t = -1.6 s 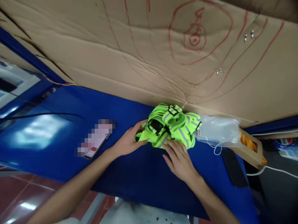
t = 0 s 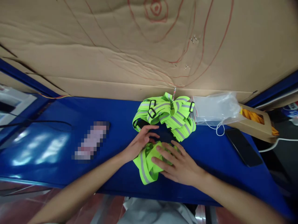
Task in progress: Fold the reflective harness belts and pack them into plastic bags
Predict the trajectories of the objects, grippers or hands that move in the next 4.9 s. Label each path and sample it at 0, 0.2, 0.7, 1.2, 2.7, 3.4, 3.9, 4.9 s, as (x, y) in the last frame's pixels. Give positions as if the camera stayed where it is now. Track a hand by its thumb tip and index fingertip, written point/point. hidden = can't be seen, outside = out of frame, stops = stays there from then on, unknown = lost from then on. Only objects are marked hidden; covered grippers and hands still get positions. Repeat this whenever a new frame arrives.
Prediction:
neon green reflective harness belt: (151, 162) (152, 163) (164, 152) (156, 145) (136, 175) (156, 180) (142, 199) (143, 188)
left hand: (152, 139)/(158, 131) (148, 140)/(160, 141) (156, 148)/(156, 131) (144, 133)/(137, 120) (151, 188)/(154, 170) (158, 201)/(164, 182) (174, 173)/(180, 158) (158, 107)/(154, 93)
right hand: (163, 168)/(152, 158) (166, 162)/(157, 156) (180, 148)/(177, 132) (163, 172)/(163, 150) (191, 185)/(192, 174) (189, 166)/(198, 154) (191, 169)/(180, 165) (168, 137)/(166, 111)

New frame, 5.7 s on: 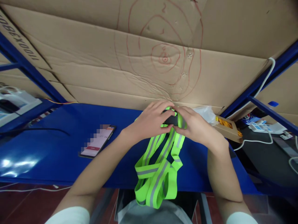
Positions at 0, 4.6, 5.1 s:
neon green reflective harness belt: (160, 159) (141, 130) (140, 131)
right hand: (175, 126)/(169, 111) (240, 154)/(251, 143) (259, 159)/(263, 152)

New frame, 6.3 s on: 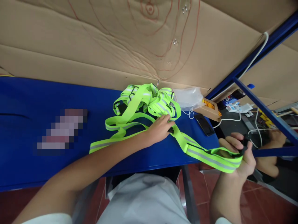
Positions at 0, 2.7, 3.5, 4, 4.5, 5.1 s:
neon green reflective harness belt: (161, 134) hidden hidden (146, 147) (153, 147) (152, 144)

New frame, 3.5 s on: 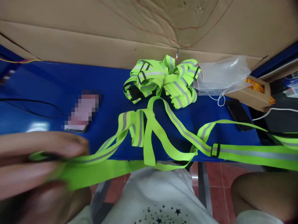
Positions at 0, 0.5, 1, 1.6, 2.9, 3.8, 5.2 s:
neon green reflective harness belt: hidden (159, 137) (167, 140) (167, 136) (166, 135) (162, 143) (155, 134)

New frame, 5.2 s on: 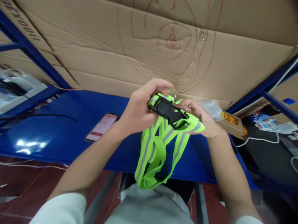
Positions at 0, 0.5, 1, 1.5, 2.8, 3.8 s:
neon green reflective harness belt: (163, 136) (162, 143) (162, 145) (157, 142) (161, 144) (161, 142)
left hand: (164, 109)/(172, 90) (159, 125)/(163, 102) (162, 121)/(164, 121) (163, 120)/(156, 125) (169, 130)/(170, 129) unknown
right hand: (182, 129)/(176, 105) (180, 111)/(174, 111) (174, 123)/(171, 122) (187, 134)/(177, 117) (175, 132)/(174, 121) (177, 137)/(171, 117)

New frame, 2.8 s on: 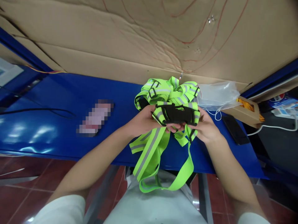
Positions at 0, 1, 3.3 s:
neon green reflective harness belt: (165, 140) (166, 139) (137, 113)
right hand: (184, 125)/(182, 110) (188, 134)/(179, 106) (171, 181)/(170, 179)

